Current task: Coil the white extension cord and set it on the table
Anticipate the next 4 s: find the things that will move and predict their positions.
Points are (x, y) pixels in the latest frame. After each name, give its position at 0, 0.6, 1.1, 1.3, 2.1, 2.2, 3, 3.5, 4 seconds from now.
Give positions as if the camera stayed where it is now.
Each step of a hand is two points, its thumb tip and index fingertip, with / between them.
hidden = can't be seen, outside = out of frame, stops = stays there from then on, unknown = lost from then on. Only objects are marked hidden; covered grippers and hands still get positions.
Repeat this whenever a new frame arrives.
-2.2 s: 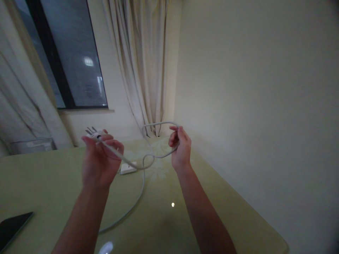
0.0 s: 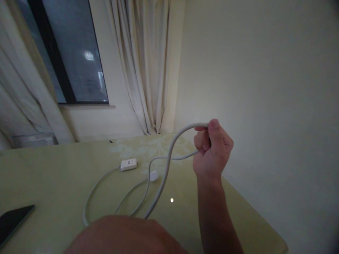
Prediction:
white extension cord with plug and socket block: (149, 169) (152, 181) (150, 191) (144, 181) (152, 181) (153, 183) (139, 172) (150, 175) (151, 177)
right hand: (216, 119)/(200, 133) (195, 121)/(191, 139) (147, 148)/(152, 147) (127, 182)/(129, 182) (152, 139)/(154, 144) (155, 139)/(157, 142) (138, 173)/(143, 178) (134, 159)/(131, 150) (144, 157)/(143, 158)

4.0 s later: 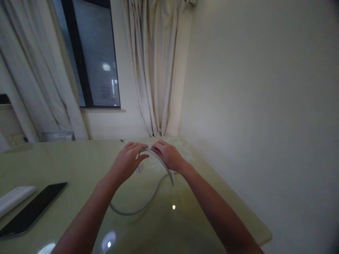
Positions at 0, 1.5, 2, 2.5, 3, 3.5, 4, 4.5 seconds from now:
white extension cord with plug and socket block: (156, 166) (152, 151) (152, 158) (134, 153) (137, 163) (139, 167) (138, 168) (142, 168)
left hand: (146, 152)/(148, 149) (105, 144)/(103, 157) (93, 143)/(97, 150) (133, 138)/(136, 133) (147, 145)/(145, 150) (147, 144)/(146, 145) (134, 144)/(135, 148) (136, 148)/(141, 143)

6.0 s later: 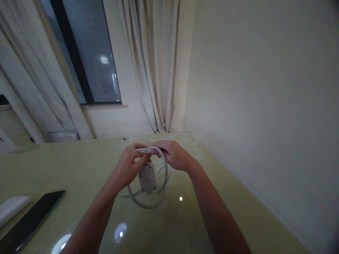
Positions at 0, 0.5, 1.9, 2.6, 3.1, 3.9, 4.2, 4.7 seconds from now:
white extension cord with plug and socket block: (148, 179) (155, 192) (151, 197) (135, 189) (113, 177) (157, 149) (159, 148) (154, 156)
left hand: (150, 153)/(151, 161) (154, 169)/(155, 179) (146, 179)/(145, 179) (109, 221)/(105, 238) (103, 196)/(106, 202) (165, 163)/(161, 159) (166, 169)/(161, 158) (161, 167)/(154, 166)
right hand: (151, 153)/(144, 151) (166, 162)/(163, 167) (156, 167)/(160, 161) (190, 141)/(195, 141) (201, 125)/(204, 129) (189, 118)/(192, 136) (192, 121)/(194, 137) (170, 131)/(172, 150)

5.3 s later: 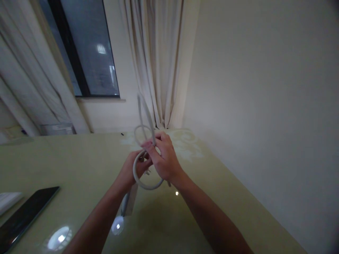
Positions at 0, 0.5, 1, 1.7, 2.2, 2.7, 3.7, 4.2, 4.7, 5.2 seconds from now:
white extension cord with plug and socket block: (143, 155) (126, 154) (129, 153) (113, 153) (139, 155) (148, 171) (137, 176) (123, 163) (132, 166) (122, 158)
left hand: (159, 156)/(152, 162) (139, 141)/(137, 145) (148, 150)/(141, 153) (122, 141)/(126, 152) (142, 146)/(150, 155) (149, 162)/(148, 164) (146, 146)/(147, 161) (125, 135)/(135, 145) (137, 138)/(138, 159) (113, 131)/(131, 137)
right hand: (146, 141)/(145, 147) (155, 144)/(151, 150) unknown

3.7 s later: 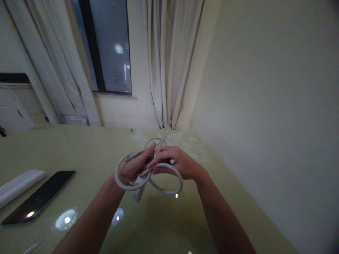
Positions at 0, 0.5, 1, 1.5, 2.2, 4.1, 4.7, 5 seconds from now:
white extension cord with plug and socket block: hidden (127, 157) hidden hidden (36, 151) (120, 154) (119, 160) (123, 153)
left hand: (158, 144)/(157, 159) (138, 131)/(146, 142) (150, 136)/(148, 156) (130, 127)/(144, 134) (110, 121)/(120, 130) unknown
right hand: (152, 176)/(149, 172) (157, 145)/(159, 145) (154, 145)/(160, 146) (141, 166)/(140, 170) (168, 168)/(171, 170) (137, 158)/(138, 161) (132, 166)/(131, 161) (136, 163)/(133, 161)

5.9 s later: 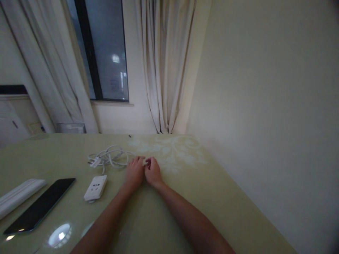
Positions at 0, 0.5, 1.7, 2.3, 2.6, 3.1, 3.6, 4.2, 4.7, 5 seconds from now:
white extension cord with plug and socket block: (106, 164) (106, 164) (106, 164) (106, 164) (106, 164) (113, 161) (112, 161) (157, 179) (173, 164) (178, 162)
left hand: (139, 166)/(145, 162) (150, 174)/(155, 170) (152, 170)/(149, 168) (149, 178)/(148, 180) (147, 175)/(150, 171) (114, 159)/(110, 159) (109, 160)/(107, 160) (159, 160)/(154, 148) (158, 166)/(156, 168) (153, 149)/(151, 148)
right hand: (148, 165)/(145, 161) (153, 174)/(151, 172) (158, 172)/(156, 167) (157, 175)/(158, 179) (158, 173)/(156, 172) (146, 201)/(147, 190) (137, 193)/(140, 180) (155, 157)/(154, 160) (196, 129)/(191, 136) (199, 128)/(196, 134)

